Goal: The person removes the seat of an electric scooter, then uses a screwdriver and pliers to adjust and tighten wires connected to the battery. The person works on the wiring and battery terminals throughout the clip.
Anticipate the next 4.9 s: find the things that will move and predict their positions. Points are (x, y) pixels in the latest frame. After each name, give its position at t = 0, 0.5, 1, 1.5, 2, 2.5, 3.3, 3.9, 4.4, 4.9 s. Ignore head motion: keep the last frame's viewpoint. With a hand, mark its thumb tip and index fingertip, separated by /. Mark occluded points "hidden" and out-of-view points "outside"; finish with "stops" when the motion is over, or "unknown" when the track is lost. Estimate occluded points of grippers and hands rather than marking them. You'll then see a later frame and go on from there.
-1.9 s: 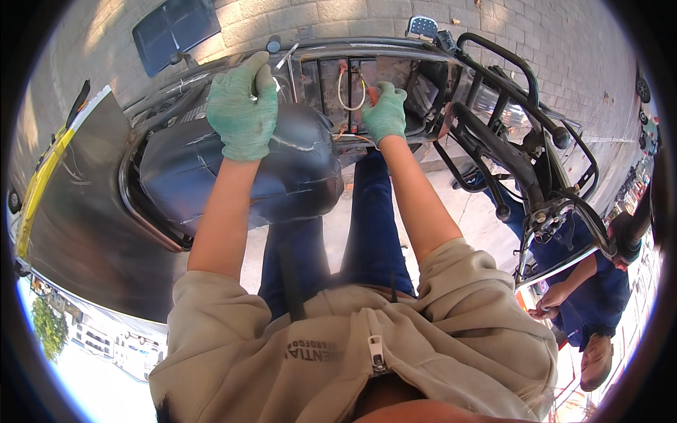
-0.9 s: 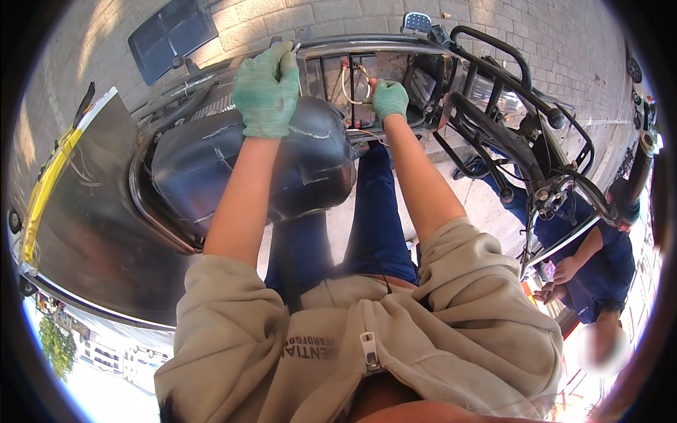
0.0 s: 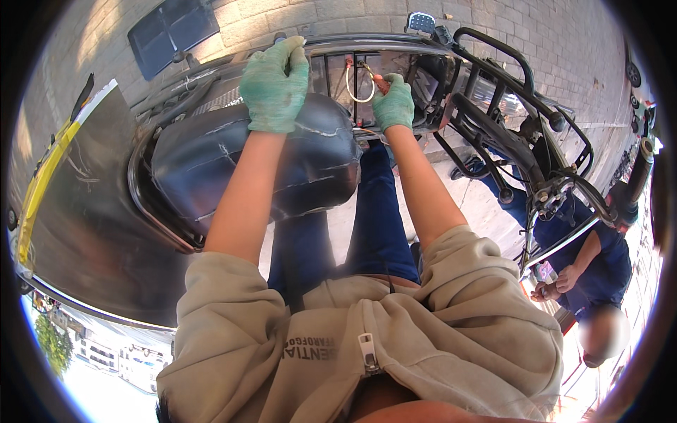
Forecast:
orange-handled screwdriver: (378, 81) (376, 82) (374, 84) (371, 79) (363, 77) (362, 77) (370, 84) (368, 78) (367, 72) (366, 72)
left hand: (299, 51)/(297, 40) (302, 51)/(299, 41) (304, 54)/(300, 42) (357, 96)/(360, 86) (334, 128)/(339, 121) (329, 128)/(336, 121) (333, 130)/(338, 120) stops
right hand: (387, 79)/(388, 78) (374, 83)/(379, 85) (377, 83)/(371, 88) (373, 86)/(376, 81) (361, 90)/(361, 81) (361, 93)/(362, 80) (372, 84)/(368, 84) (370, 86)/(373, 84) (370, 78)/(372, 78) (364, 75)/(368, 79)

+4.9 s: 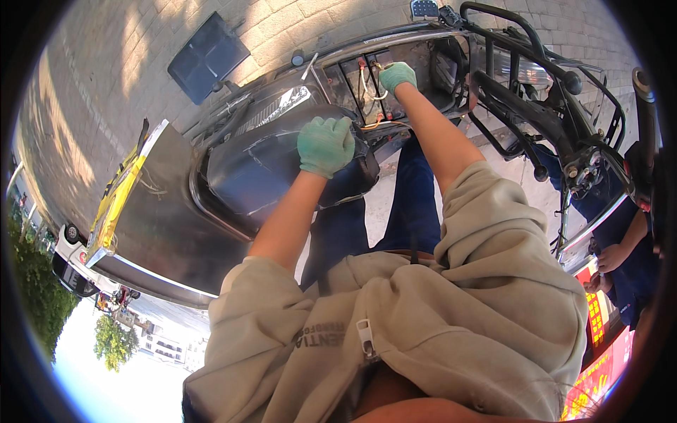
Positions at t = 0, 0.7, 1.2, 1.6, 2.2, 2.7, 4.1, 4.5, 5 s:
silver T-handle socket wrench: (315, 78) (303, 67) (336, 84) (434, 173) (464, 121) (422, 98) (423, 91) stops
orange-handled screwdriver: (382, 69) (412, 125) (423, 172) (459, 180) (492, 145) (456, 117) (458, 108) (449, 106) (454, 101)
left hand: (347, 132)/(347, 124) (298, 50)/(278, 60) (334, 59)/(330, 68) (458, 186)/(448, 172) (380, 72)/(396, 81) (367, 67)/(381, 69) (380, 64)/(389, 72) stops
right hand: (380, 72)/(386, 74) (412, 124)/(413, 124) (412, 171)/(422, 177) (450, 184)/(456, 167) (475, 146)/(473, 140) (437, 113)/(436, 108) (441, 106)/(439, 99) (432, 104)/(431, 99) (435, 101)/(434, 97)

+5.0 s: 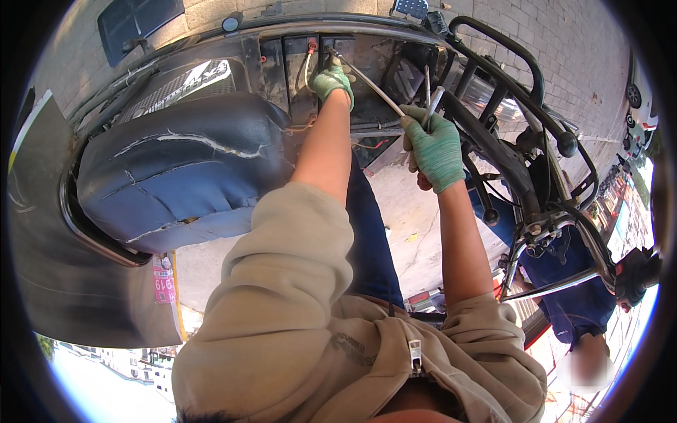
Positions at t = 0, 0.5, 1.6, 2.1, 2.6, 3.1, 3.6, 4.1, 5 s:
silver T-handle socket wrench: (385, 97) (390, 96) (370, 97) (376, 92) (381, 91) (367, 88) (383, 85) (383, 86) (373, 86)
orange-handled screwdriver: (427, 125) (426, 108) (405, 100) (419, 90) (429, 112) (386, 93) (430, 98) (429, 96) (394, 90)
left hand: (329, 56)/(339, 64) (326, 57)/(341, 67) (339, 68)/(333, 78) (333, 57)/(339, 70) (334, 58)/(337, 65) (335, 58)/(341, 75) (332, 55)/(346, 69) (338, 57)/(348, 73) (338, 56)/(348, 74)
right hand: (404, 119)/(400, 113) (405, 119)/(407, 109) (384, 118)/(383, 105) (393, 111)/(391, 101) (398, 109)/(396, 101) (384, 112)/(381, 95) (398, 103)/(396, 90) (397, 105)/(394, 93) (394, 112)/(388, 94)

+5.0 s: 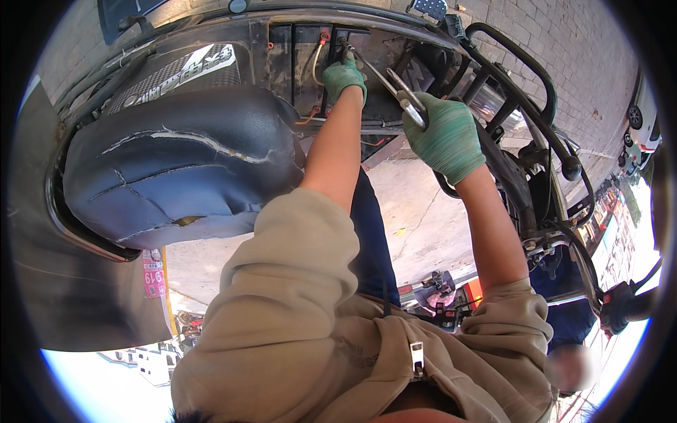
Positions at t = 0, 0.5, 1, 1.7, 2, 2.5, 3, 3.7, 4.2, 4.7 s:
silver T-handle socket wrench: (389, 88) (396, 80) (405, 71) (398, 74) (396, 75) (395, 74) (386, 80) (367, 90) (357, 79) (424, 63)
orange-handled screwdriver: (410, 95) (404, 90) (428, 95) (419, 104) (413, 116) (413, 112) (395, 101) (359, 74) (359, 75) (432, 63)
left hand: (348, 48)/(357, 68) (348, 49)/(357, 66) (351, 48)/(356, 62) (349, 48)/(363, 67) (347, 47)/(364, 66) (350, 48)/(363, 67) (351, 48)/(359, 67) (346, 44)/(359, 41) (348, 51)/(363, 51) (360, 33)/(368, 39)
right hand: (409, 118)/(404, 98) (421, 112)/(409, 88) (438, 110)/(427, 87) (435, 115)/(419, 85) (438, 115)/(417, 85) (441, 113)/(418, 84) (414, 116)/(404, 94) (394, 101)/(395, 87) (363, 101)/(365, 92) (383, 78)/(377, 77)

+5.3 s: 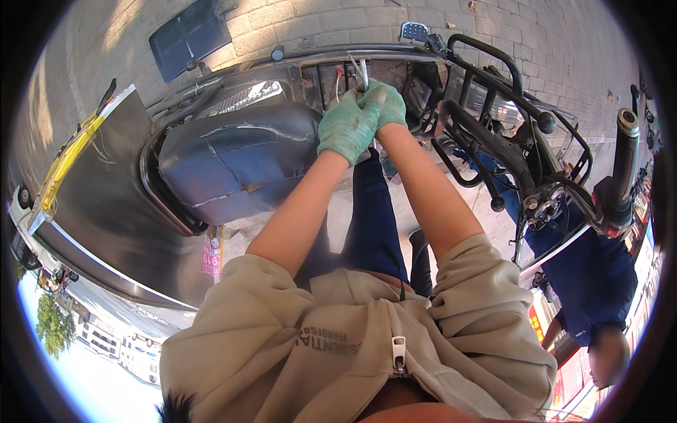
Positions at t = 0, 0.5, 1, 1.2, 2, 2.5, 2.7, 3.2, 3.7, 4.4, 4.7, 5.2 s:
silver T-handle socket wrench: (364, 76) (388, 83) (382, 76) (384, 78) (364, 75) (366, 74) (369, 75) (378, 83) (381, 86) (371, 81) (358, 82) (395, 111)
orange-handled screwdriver: (359, 73) hidden hidden hidden (373, 83) (373, 91) (376, 93) (380, 102) (384, 100) (369, 89) (350, 84) (376, 140)
left hand: (368, 87)/(356, 100) (396, 88)/(373, 99) (395, 87)/(371, 91) (396, 91)/(371, 92) (368, 84)/(351, 85) (373, 87)/(359, 86) (374, 88)/(360, 86) (379, 96)/(366, 92) (382, 101)/(370, 96) (379, 85)/(350, 88) (317, 95)/(303, 101) (320, 99)/(305, 108)
right hand: (355, 95)/(362, 93) (366, 98)/(382, 97) (364, 91)/(375, 91) (365, 90)/(372, 93) (341, 91)/(346, 89) (339, 90)/(344, 90) (345, 91)/(346, 87) (345, 103)/(341, 102) (351, 97)/(352, 94) (351, 98)/(351, 98) (350, 99)/(348, 98) (374, 118)/(370, 111)

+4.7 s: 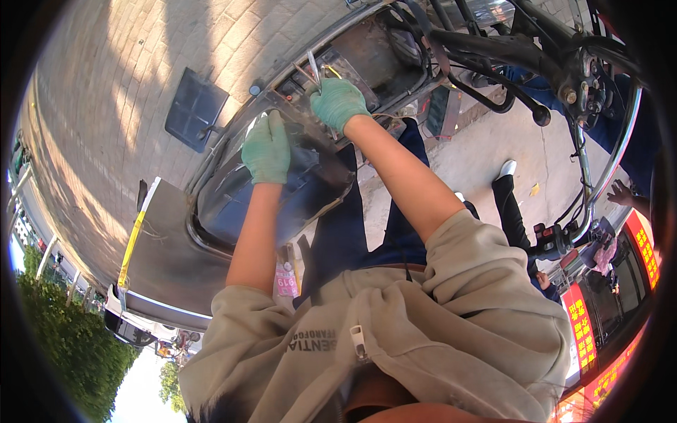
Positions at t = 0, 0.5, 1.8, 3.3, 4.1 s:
silver T-handle socket wrench: (316, 74) (371, 77) (292, 109) (435, 195) (400, 154)
orange-handled screwdriver: (311, 80) (371, 114) (296, 123) (431, 195) (419, 204)
right hand: (318, 93)/(320, 93) (356, 96)/(349, 91) (309, 129)/(313, 120) (431, 189)/(428, 193) (424, 181)/(413, 169)

